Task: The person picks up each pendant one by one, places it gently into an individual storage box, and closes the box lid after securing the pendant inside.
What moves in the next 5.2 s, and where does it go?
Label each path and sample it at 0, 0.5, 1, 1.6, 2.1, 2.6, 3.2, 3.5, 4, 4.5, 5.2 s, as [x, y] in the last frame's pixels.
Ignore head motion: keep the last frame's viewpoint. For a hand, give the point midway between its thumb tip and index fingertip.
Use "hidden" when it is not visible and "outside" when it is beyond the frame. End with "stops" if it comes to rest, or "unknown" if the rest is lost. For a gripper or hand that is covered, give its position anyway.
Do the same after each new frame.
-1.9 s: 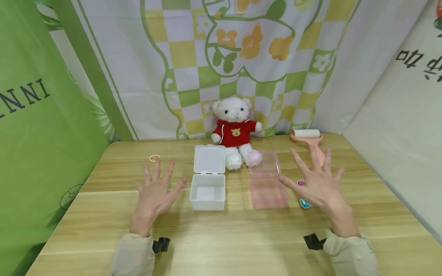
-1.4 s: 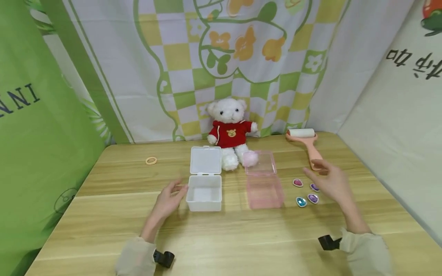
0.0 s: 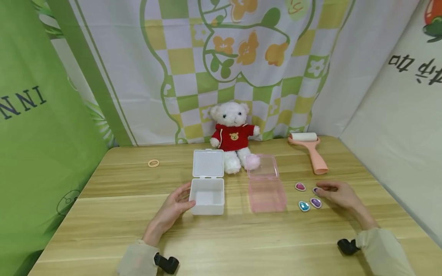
dark purple gem pendant: [318, 191] [318, 190] [319, 190] [304, 174] [265, 172] [233, 176] [201, 187] [198, 197] [198, 200] stops
right hand: [317, 187] [318, 189] [318, 187] [304, 171] [267, 169] [234, 173] [201, 188] [201, 196] [201, 200] [201, 199] [204, 185]

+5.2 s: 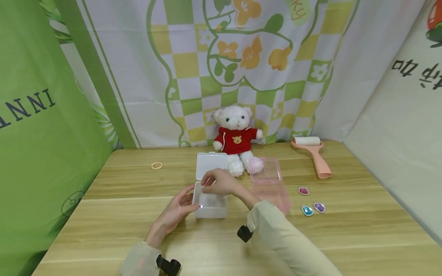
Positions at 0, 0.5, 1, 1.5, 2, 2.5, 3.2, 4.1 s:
right hand: [207, 188] [231, 171] [259, 169] [284, 170] [303, 178] [305, 185] [303, 189] [302, 182]

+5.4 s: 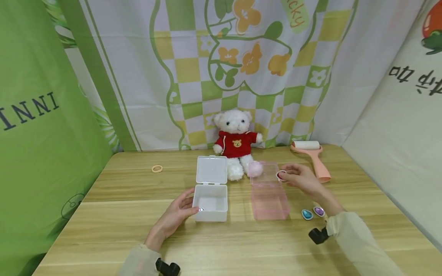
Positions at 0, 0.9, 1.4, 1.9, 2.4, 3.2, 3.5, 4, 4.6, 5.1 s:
pink gem pendant: [282, 175] [245, 180] [222, 183] [208, 191] [208, 198] [207, 204] stops
left hand: [202, 198] [202, 198] [202, 198] [202, 197] [201, 198] [201, 198] [201, 198] [199, 183] [253, 185] [260, 198]
right hand: [282, 172] [245, 177] [222, 181] [207, 191] [210, 197] [211, 200] [209, 200] [215, 190] [268, 172] [308, 188]

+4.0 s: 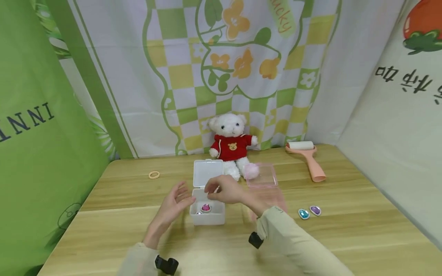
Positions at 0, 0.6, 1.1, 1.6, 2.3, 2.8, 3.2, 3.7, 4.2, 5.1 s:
light purple gem pendant: [315, 210] [315, 210] [315, 210] [315, 210] [315, 212] [315, 212] [316, 210] [316, 205] [307, 194] [269, 183]
left hand: [196, 187] [249, 186] [256, 199] stops
right hand: [212, 193] [264, 173] [304, 187] [317, 200] [315, 209] [315, 208] [314, 210] [315, 202] [308, 189] [271, 181]

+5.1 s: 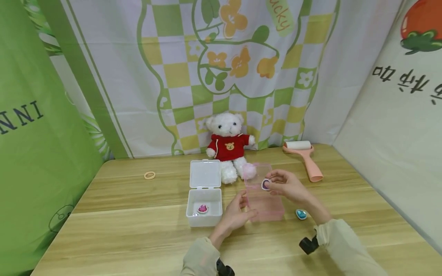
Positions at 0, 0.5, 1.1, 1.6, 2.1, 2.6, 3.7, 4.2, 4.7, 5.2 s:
light purple gem pendant: [267, 184] [255, 193] [253, 206] stops
right hand: [268, 181] [256, 190] [255, 204] [254, 204] [254, 195] [288, 183] [306, 203] [301, 209] [302, 209] [302, 203]

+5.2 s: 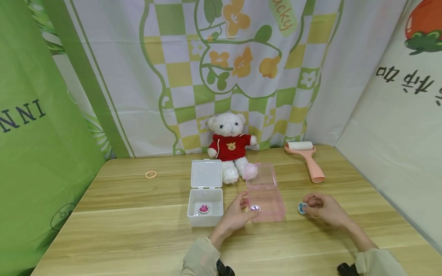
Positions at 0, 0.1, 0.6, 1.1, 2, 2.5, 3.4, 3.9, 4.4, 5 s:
turquoise gem pendant: [303, 209] [303, 206] [296, 195] [280, 186] [265, 198] [265, 209] [265, 210] [266, 210] [266, 210] hidden
right hand: [304, 204] [304, 202] [299, 189] [284, 183] [266, 195] [267, 205] [267, 204] [264, 196] [244, 181] [227, 171]

